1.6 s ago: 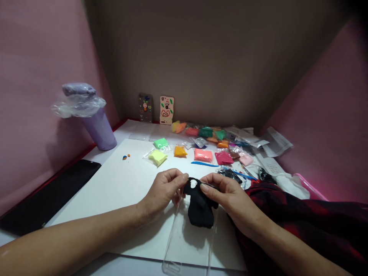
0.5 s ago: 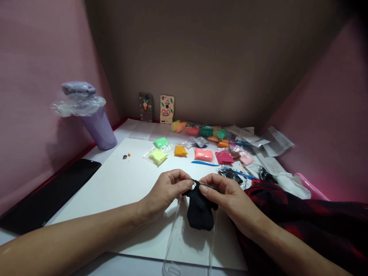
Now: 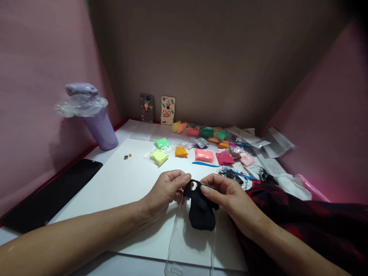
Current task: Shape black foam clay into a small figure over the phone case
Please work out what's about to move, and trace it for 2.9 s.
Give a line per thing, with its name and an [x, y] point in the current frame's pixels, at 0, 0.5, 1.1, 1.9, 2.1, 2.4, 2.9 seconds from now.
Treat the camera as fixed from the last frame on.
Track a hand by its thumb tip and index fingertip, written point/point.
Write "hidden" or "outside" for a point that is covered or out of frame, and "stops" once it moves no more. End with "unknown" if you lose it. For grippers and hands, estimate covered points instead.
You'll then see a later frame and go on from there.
left hand: [193, 173]/[189, 187] [195, 177]/[190, 188] [201, 186]/[194, 189] [197, 180]/[191, 190] [200, 186]/[193, 189] [201, 185]/[192, 190] [198, 181]/[191, 189]
right hand: [200, 186]/[201, 190] [200, 182]/[200, 192] [198, 188]/[199, 191] [197, 190]/[199, 194] [197, 191]/[198, 195] [197, 192]/[198, 194] [204, 179]/[205, 198]

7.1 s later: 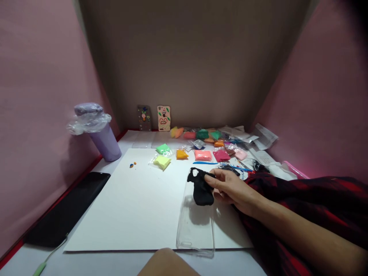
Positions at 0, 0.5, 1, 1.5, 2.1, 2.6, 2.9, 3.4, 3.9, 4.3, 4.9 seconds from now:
clear phone case with black foam clay: [197, 208] [199, 208] [203, 208] [203, 208] [202, 211] [201, 214] [202, 214] [202, 214] [201, 217] stops
right hand: [204, 176]/[211, 185] [204, 176]/[210, 184] [206, 176]/[211, 184] [205, 173]/[212, 182] [201, 178]/[211, 186] [200, 180]/[210, 188] [201, 181]/[210, 189] [200, 180]/[210, 188] [199, 183]/[209, 190] stops

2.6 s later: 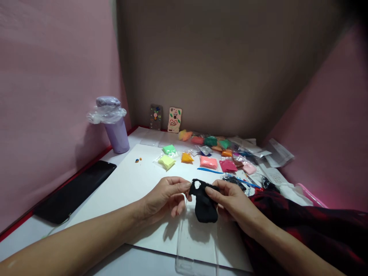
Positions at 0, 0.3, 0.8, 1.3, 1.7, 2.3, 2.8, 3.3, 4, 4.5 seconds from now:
left hand: [193, 184]/[193, 192] [195, 184]/[191, 194] [195, 185]/[193, 191] [193, 182]/[190, 194] [193, 180]/[189, 191] [192, 181]/[187, 194] [192, 181]/[188, 192] [193, 184]/[189, 190] [200, 194]/[193, 200] [202, 200]/[198, 204]

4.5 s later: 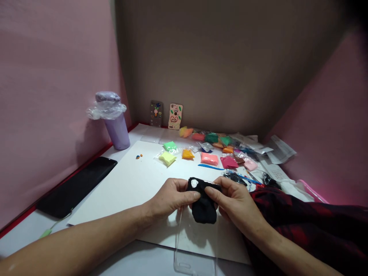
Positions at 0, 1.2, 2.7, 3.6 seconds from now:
clear phone case with black foam clay: [200, 221] [203, 215] stops
left hand: [204, 196]/[199, 200] [195, 196]/[193, 197] [199, 189]/[193, 194] [195, 179]/[192, 191]
right hand: [205, 186]/[212, 194] [208, 182]/[215, 190] stops

